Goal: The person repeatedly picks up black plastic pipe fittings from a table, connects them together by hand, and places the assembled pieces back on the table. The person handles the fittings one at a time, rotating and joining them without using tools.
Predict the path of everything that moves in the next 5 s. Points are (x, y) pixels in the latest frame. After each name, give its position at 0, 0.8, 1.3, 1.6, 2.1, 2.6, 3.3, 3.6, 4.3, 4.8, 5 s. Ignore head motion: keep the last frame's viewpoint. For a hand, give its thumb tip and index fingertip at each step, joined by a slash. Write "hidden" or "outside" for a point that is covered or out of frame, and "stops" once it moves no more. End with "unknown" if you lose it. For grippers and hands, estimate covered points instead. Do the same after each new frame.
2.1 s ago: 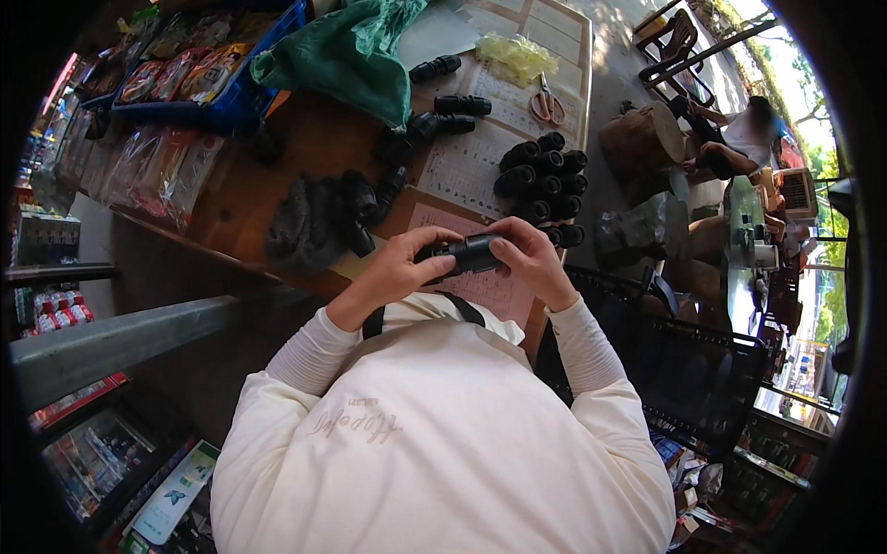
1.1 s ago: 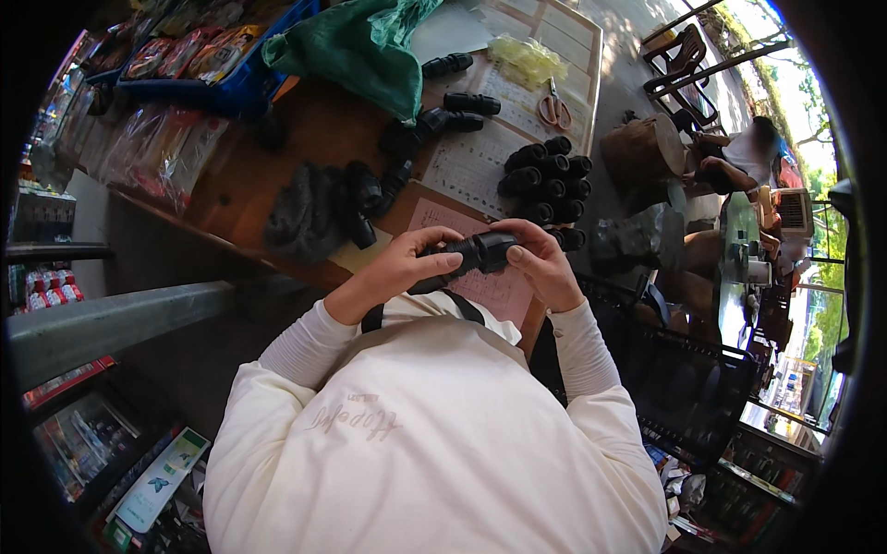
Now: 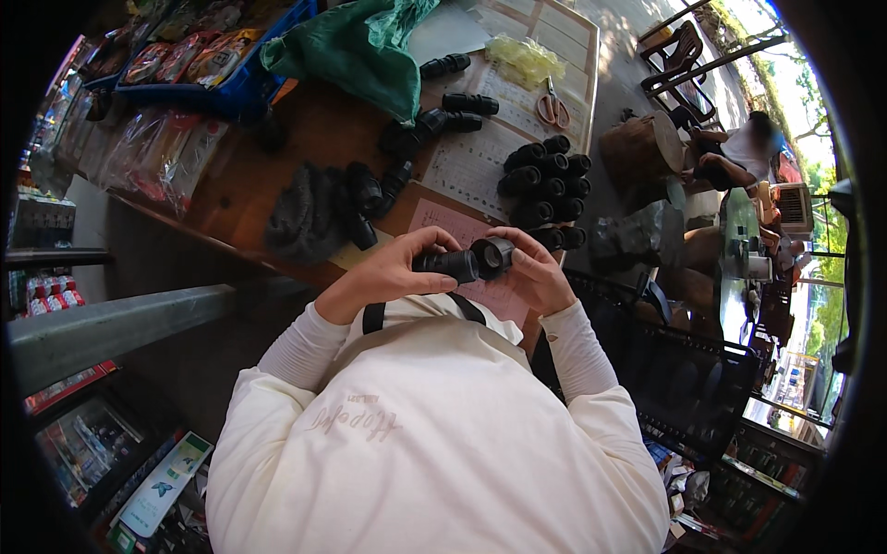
black plastic pipe fitting: (448, 265) (456, 261) (458, 262) (460, 262) (461, 263) stops
left hand: (452, 284)/(458, 255) (458, 281)/(462, 247) (459, 285)/(467, 249) (460, 284)/(468, 248) (463, 282)/(470, 250) (469, 283)/(471, 249) (468, 281)/(472, 235) (466, 285)/(470, 238) (472, 284)/(475, 237) (473, 285)/(470, 241) (473, 284)/(466, 245)
right hand: (516, 245)/(492, 226) (501, 271)/(492, 234) (510, 279)/(493, 239) (508, 279)/(494, 241) (504, 280)/(494, 240) (503, 257)/(502, 241) (521, 251)/(516, 246) (522, 251)/(518, 243) (521, 256)/(517, 247) (516, 259)/(514, 239) (516, 260)/(514, 240)

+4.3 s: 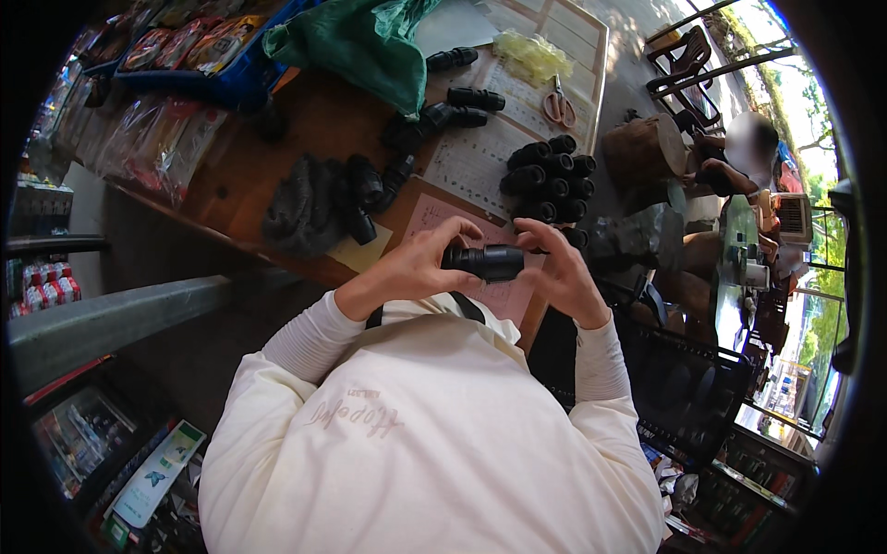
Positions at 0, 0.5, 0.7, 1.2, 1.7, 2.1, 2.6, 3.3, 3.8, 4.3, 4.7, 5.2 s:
black plastic pipe fitting: (470, 260) (469, 260) (469, 261) (466, 262) (475, 265) (538, 206) (546, 128) (576, 165) stops
black plastic pipe fitting: (575, 238) (575, 238) (575, 238) (575, 238) (575, 238) (575, 238) (575, 238) (575, 238) (575, 238) (565, 235) (556, 235) (555, 235)
left hand: (472, 285)/(477, 237) (474, 285)/(472, 240) (474, 284)/(468, 244) (467, 285)/(466, 248) (462, 286)/(464, 248) (482, 206)/(478, 162) (506, 203)/(495, 153) (507, 204)/(502, 153) (494, 228)/(492, 211) (514, 264)/(507, 233) (515, 259)/(505, 225) (508, 249)/(502, 211)
right hand: (523, 257)/(519, 248) (518, 260)/(517, 240) (517, 262)/(516, 241) (514, 267)/(511, 238) (492, 277)/(497, 250) (536, 209)/(552, 190) (537, 130)/(545, 114) (574, 162)/(577, 141) (610, 202)/(600, 200) (545, 245)/(557, 231) (541, 244)/(558, 233) (539, 254)/(554, 243)

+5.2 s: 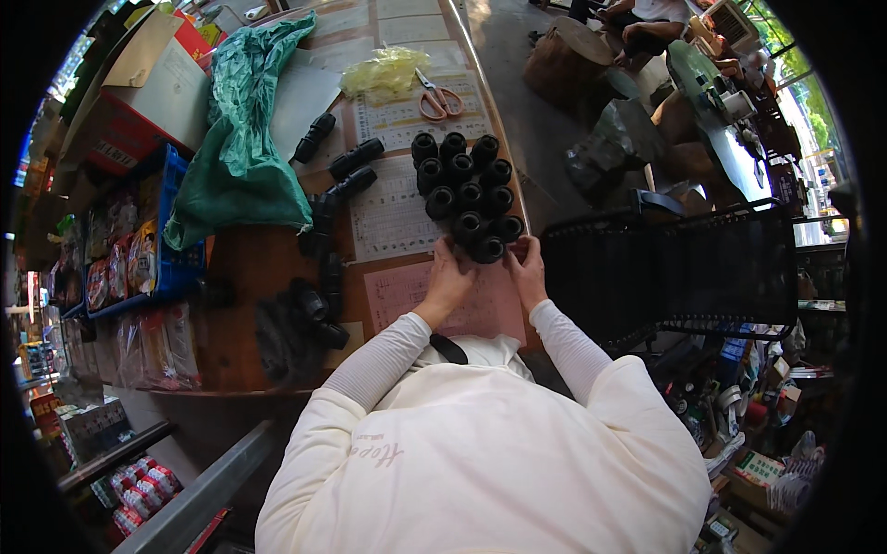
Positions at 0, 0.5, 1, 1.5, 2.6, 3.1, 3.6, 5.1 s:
black plastic pipe fitting: (308, 301) (308, 301) (308, 301) (308, 301) (308, 301) (308, 301) (311, 304) (362, 329)
black plastic pipe fitting: (486, 248) (475, 251) (439, 239) stops
left hand: (474, 267)/(449, 237) (477, 265)/(463, 240) (444, 250)/(431, 229) (449, 244)/(437, 223) (407, 278)/(381, 238) (310, 333)/(282, 311) (315, 325)/(306, 297) (378, 343)/(360, 314)
right hand: (506, 253)/(514, 233) (483, 270)/(490, 246) (484, 269)/(491, 251) (500, 245)/(511, 218) (546, 175)/(525, 175) (514, 158)/(486, 173) (572, 179)/(551, 174) (371, 318)/(373, 294)

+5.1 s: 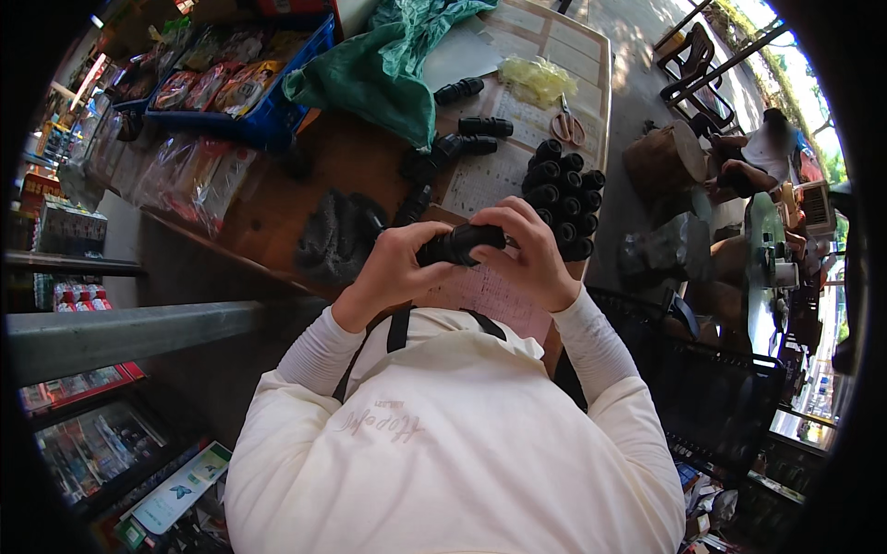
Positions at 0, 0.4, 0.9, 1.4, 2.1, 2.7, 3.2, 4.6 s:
black plastic pipe fitting: (455, 245) (451, 247) (451, 237) (452, 235) (461, 243) (457, 239) (462, 248) (454, 272)
black threaded fitting cap: (482, 241) (476, 240) (475, 229) (476, 226) (485, 238) (483, 233) (490, 243) (500, 263)
left hand: (454, 269)/(454, 236) (456, 265)/(454, 230) (457, 257)/(452, 222) (457, 255)/(451, 221) (456, 254)/(458, 221) (456, 254)/(459, 220) (455, 259)/(462, 225) (462, 294)/(472, 251)
right hand: (476, 237)/(486, 220) (489, 227)/(487, 227) (493, 228)/(487, 211) (493, 221)/(485, 208) (492, 223)/(481, 219) (497, 220)/(481, 214) (496, 218)/(482, 218) (522, 243)/(495, 236)

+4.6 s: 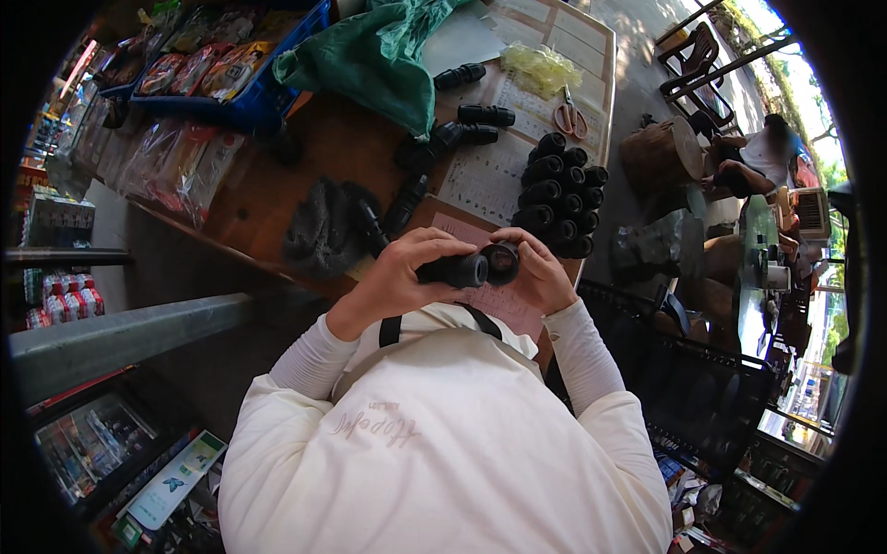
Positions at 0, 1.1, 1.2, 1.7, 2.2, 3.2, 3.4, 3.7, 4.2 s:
black plastic pipe fitting: (452, 270) (460, 272) (462, 273) (467, 270) stops
right hand: (524, 243)/(496, 233) (506, 289)/(493, 248) (505, 284)/(496, 247) (512, 277)/(504, 244) (523, 278)/(519, 246) (518, 281)/(519, 251) (519, 275)/(521, 249) (517, 268)/(514, 255) (517, 267)/(517, 257)

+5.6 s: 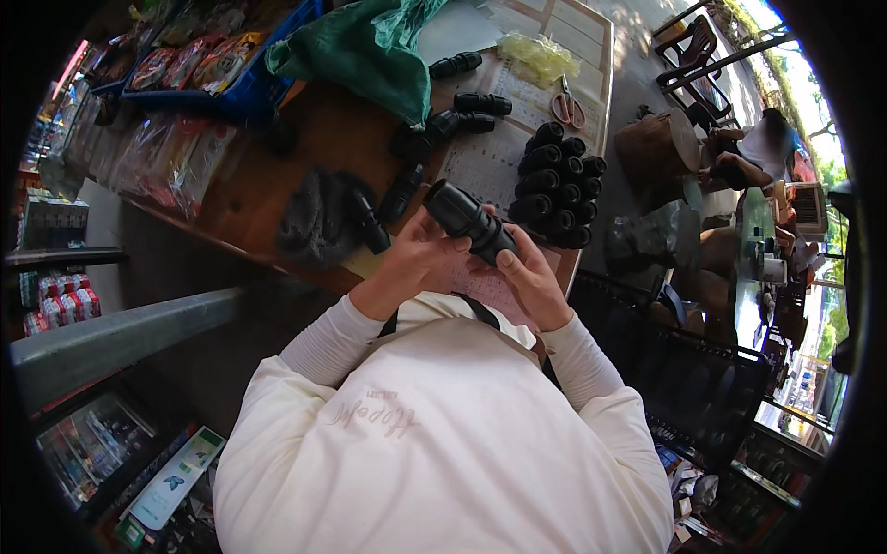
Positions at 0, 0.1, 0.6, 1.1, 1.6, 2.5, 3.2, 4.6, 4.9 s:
black plastic pipe fitting: (471, 223) (478, 226) (465, 250) (464, 243) (463, 246) (471, 251) (469, 246) (471, 298) (466, 297)
black threaded fitting cap: (495, 244) (509, 238) (494, 249) (491, 238) (490, 242) (503, 247) (502, 241) (489, 248) (476, 249)
left hand: (466, 239)/(469, 196) (460, 232)/(443, 178) (465, 272)/(466, 239) (468, 266)/(468, 229) (468, 268)/(467, 233) (471, 271)/(470, 233) (472, 264)/(473, 231) (467, 316)/(490, 285) (461, 315)/(486, 287)
right hand: (499, 253)/(489, 224) (501, 246)/(499, 227) (507, 249)/(507, 223) (514, 240)/(507, 216) (509, 229)/(504, 213) (514, 232)/(497, 221) (517, 229)/(503, 216) (515, 246)/(484, 227) (511, 251)/(505, 232)

